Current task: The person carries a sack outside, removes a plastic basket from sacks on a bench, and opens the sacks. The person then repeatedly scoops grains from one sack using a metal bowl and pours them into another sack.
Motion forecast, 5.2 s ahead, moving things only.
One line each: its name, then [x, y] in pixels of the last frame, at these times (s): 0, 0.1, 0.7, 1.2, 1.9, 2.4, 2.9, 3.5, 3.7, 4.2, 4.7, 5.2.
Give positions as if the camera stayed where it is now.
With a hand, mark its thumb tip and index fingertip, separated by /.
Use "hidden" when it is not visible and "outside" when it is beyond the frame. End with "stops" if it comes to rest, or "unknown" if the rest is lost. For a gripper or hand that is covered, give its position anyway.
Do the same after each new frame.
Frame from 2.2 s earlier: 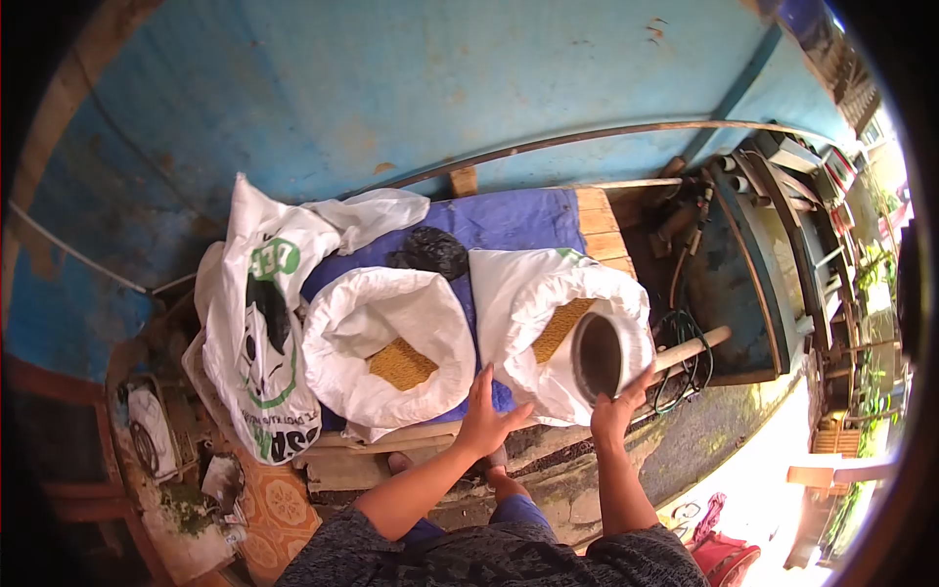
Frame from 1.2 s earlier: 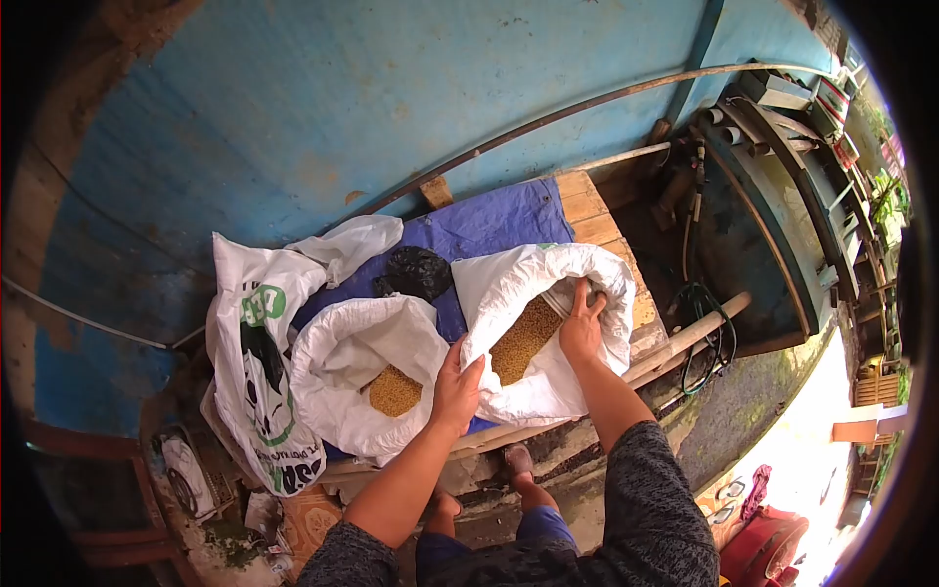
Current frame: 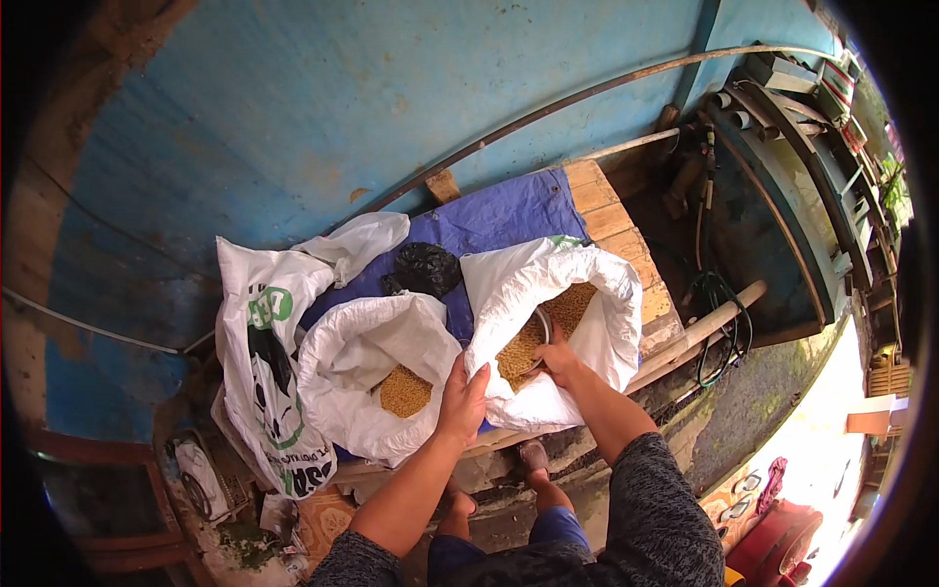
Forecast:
metal bowl: [524, 348] [527, 344] [554, 334] [560, 358] [371, 360] [351, 371] [572, 343] [573, 332] [552, 326] [576, 294] [549, 315] [525, 353]
left hand: [487, 365]/[484, 344] [490, 368]/[485, 345] [487, 368]/[476, 348] [437, 431]/[404, 395] [373, 444]/[346, 441] [367, 448]/[342, 443] [456, 445]/[415, 405] [472, 369]/[476, 354] [485, 359]/[484, 344] stops
right hand: [537, 352]/[551, 323] [545, 353]/[547, 336] [575, 360]/[564, 350] [584, 403]/[582, 362] [409, 388]/[387, 337] [394, 380]/[352, 372] [567, 395]/[633, 354] [591, 368]/[615, 311] [575, 346]/[593, 293] [588, 306]/[583, 273] [550, 341]/[568, 294] [539, 355]/[548, 325]

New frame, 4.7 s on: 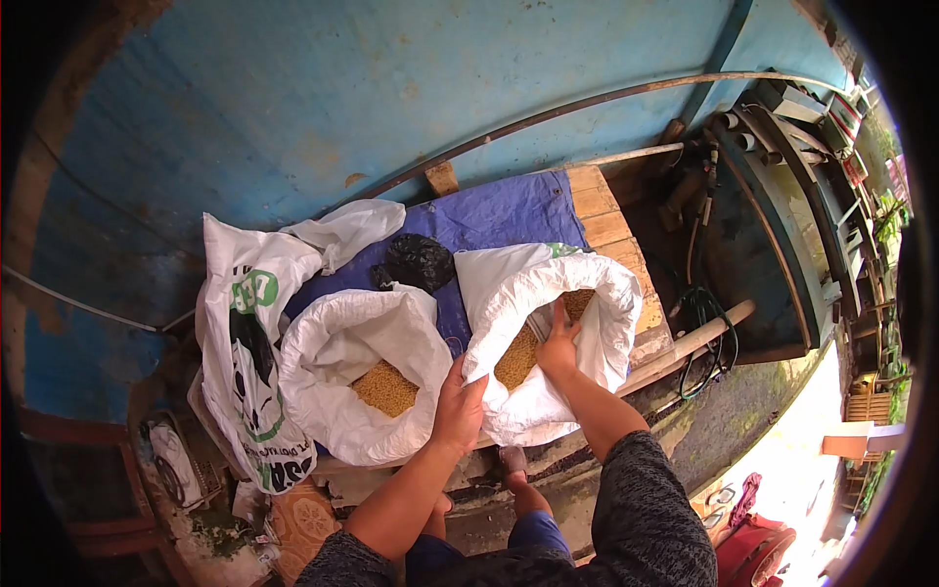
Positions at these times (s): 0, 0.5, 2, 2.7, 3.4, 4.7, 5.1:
metal bowl: [544, 320] [517, 356] [411, 378] [346, 368] [651, 351] [626, 351] [523, 345]
left hand: [485, 373]/[482, 348] [486, 370]/[484, 345] [362, 445]/[335, 451] [365, 446]/[346, 437] [525, 459]/[475, 406] [466, 363]/[451, 348] [465, 368]/[464, 348]
right hand: [544, 346]/[566, 300] [532, 360]/[542, 329] [449, 415]/[447, 354] [390, 379]/[349, 374] [629, 398]/[635, 383] [657, 389]/[686, 333] [548, 341]/[564, 307]

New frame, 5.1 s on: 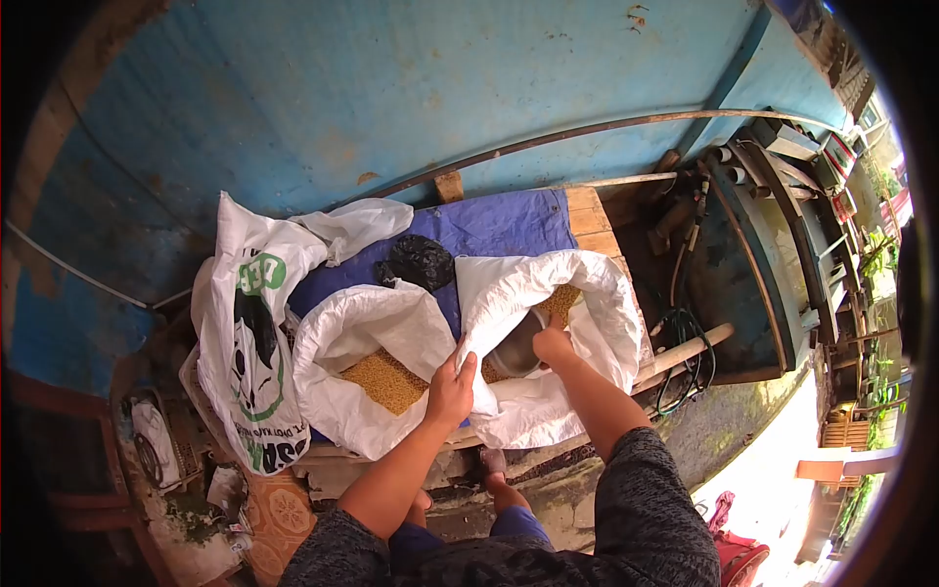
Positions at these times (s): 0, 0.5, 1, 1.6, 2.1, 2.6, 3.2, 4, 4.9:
metal bowl: [518, 343] [557, 319] [533, 333] [508, 357] [530, 351] [527, 387] [385, 357] [413, 347] [585, 349]
white woven grain sack with green print: [547, 343] [544, 346] [537, 348] [539, 350] [537, 352] [533, 341] [533, 341] [533, 341] [531, 331]
left hand: [472, 353]/[469, 337] [477, 357]/[480, 353] [474, 354]/[482, 350] [467, 355]/[477, 353] [468, 364]/[450, 340] [378, 438]/[338, 419] [356, 437]/[336, 427] [363, 446]/[324, 437] [459, 335]/[459, 332]
right hand: [541, 341]/[557, 311] [563, 329]/[564, 303] [523, 353]/[552, 318] [523, 368]/[513, 359] [547, 379]/[556, 352] [552, 425]/[549, 383] [401, 390]/[399, 339] [427, 393]/[474, 336] [598, 381]/[591, 363]

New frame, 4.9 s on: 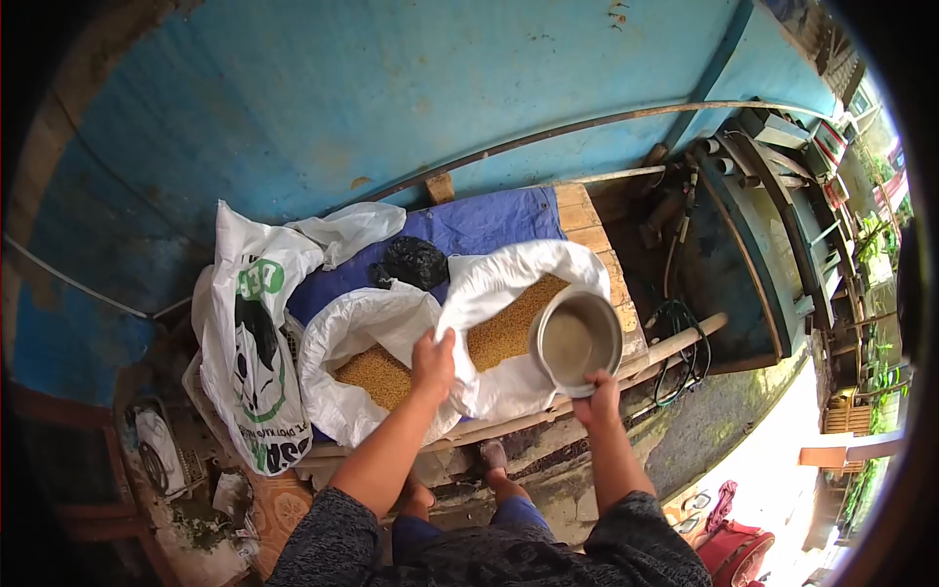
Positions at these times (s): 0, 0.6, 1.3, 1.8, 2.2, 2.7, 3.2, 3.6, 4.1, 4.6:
metal bowl: [575, 340] [616, 359] [560, 308] [554, 315] [527, 327] [500, 349] [519, 349] [547, 378] [425, 383] [364, 362]
white woven grain sack with green print: [521, 324] [538, 333] [546, 335] [539, 335] [534, 338] [535, 342] [533, 344] [530, 335] stops
left hand: [452, 330]/[452, 327] [468, 357]/[443, 331] [476, 339]/[472, 313] [478, 341]/[473, 313] [479, 340]/[475, 311] [474, 346]/[468, 316] [470, 350]/[459, 322] [424, 403]/[399, 371] [369, 430]/[332, 433] [360, 443]/[334, 431]
right hand: [589, 371]/[582, 354] [639, 384]/[653, 351] [560, 321]/[582, 292] [544, 328]/[565, 302] [516, 336]/[550, 312] [506, 352]/[517, 327] [530, 368]/[532, 346] [565, 412]/[568, 375] [458, 420]/[466, 356] [402, 383]/[366, 359]

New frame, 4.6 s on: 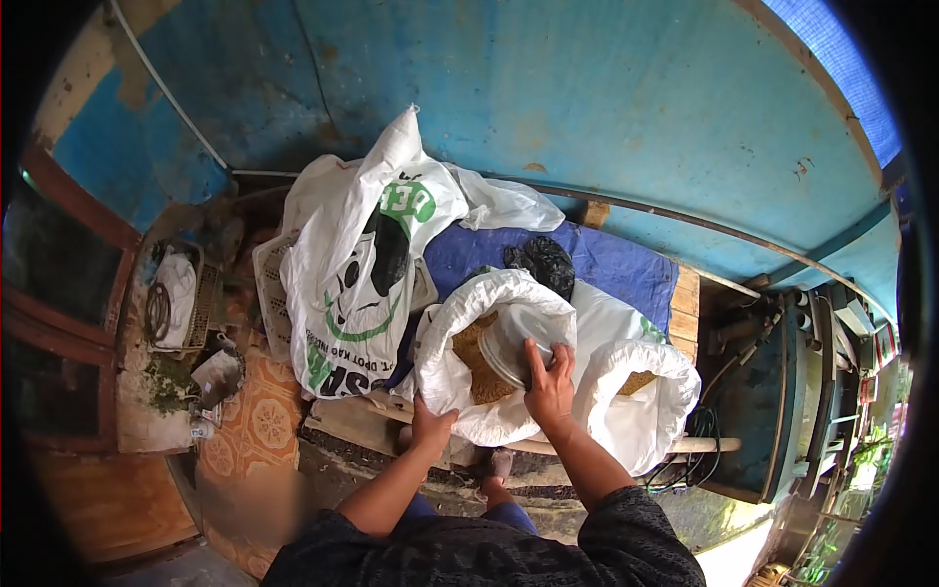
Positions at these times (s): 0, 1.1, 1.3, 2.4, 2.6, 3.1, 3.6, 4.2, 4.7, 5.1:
metal bowl: [521, 342] [635, 436] [656, 413] [699, 424] [678, 398] [649, 371] [644, 377] [620, 375] [596, 376] [603, 382]
plain white woven grain sack: [489, 357] [507, 349] stops
left hand: [456, 411]/[429, 387] [610, 411]/[591, 367] [595, 381]/[591, 363] [612, 373]/[593, 337] [614, 351]/[612, 344] [612, 371]/[603, 348] [619, 362]/[615, 346] [623, 367]/[622, 352] [618, 367]/[616, 350] [607, 367]/[602, 351]
right hand: [541, 376]/[531, 342] [635, 460]/[631, 446] [652, 440]/[651, 430] [703, 452]/[730, 432] [685, 426]/[712, 396] [652, 384]/[675, 367] [634, 383]/[659, 371] [606, 377]/[640, 377] [602, 382]/[609, 373] [604, 398]/[607, 383]

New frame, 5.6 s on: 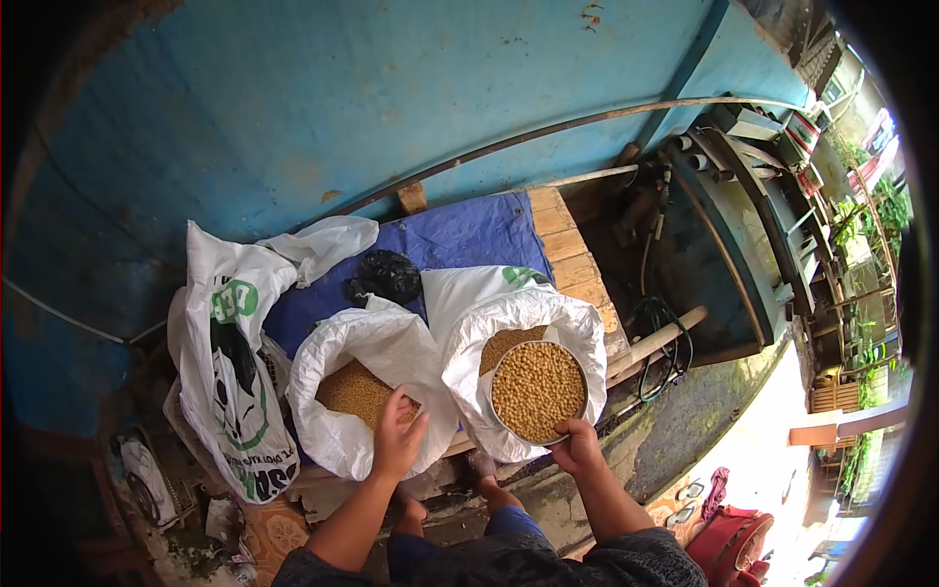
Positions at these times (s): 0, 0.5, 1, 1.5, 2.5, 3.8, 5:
metal bowl: [538, 390] [436, 405] [347, 388] [411, 382] [572, 318] [566, 331] [532, 325]
white woven grain sack with green print: [519, 352] [519, 352] [519, 352] [519, 352] [502, 350] [484, 347] [538, 351]
plain white woven grain sack: [370, 387] [361, 397] [357, 404] [365, 399] stops
left hand: [427, 419]/[400, 389] [357, 452]/[305, 453] [338, 459]/[295, 446] [348, 460]/[303, 453] [443, 388]/[437, 375] [431, 364]/[411, 350] [449, 353]/[453, 349]
right hand: [558, 424]/[550, 396] [476, 439]/[475, 380] [387, 410]/[350, 379] [437, 421]/[469, 364] [592, 350]/[582, 340] [593, 364]/[588, 347] [524, 337]/[553, 311]

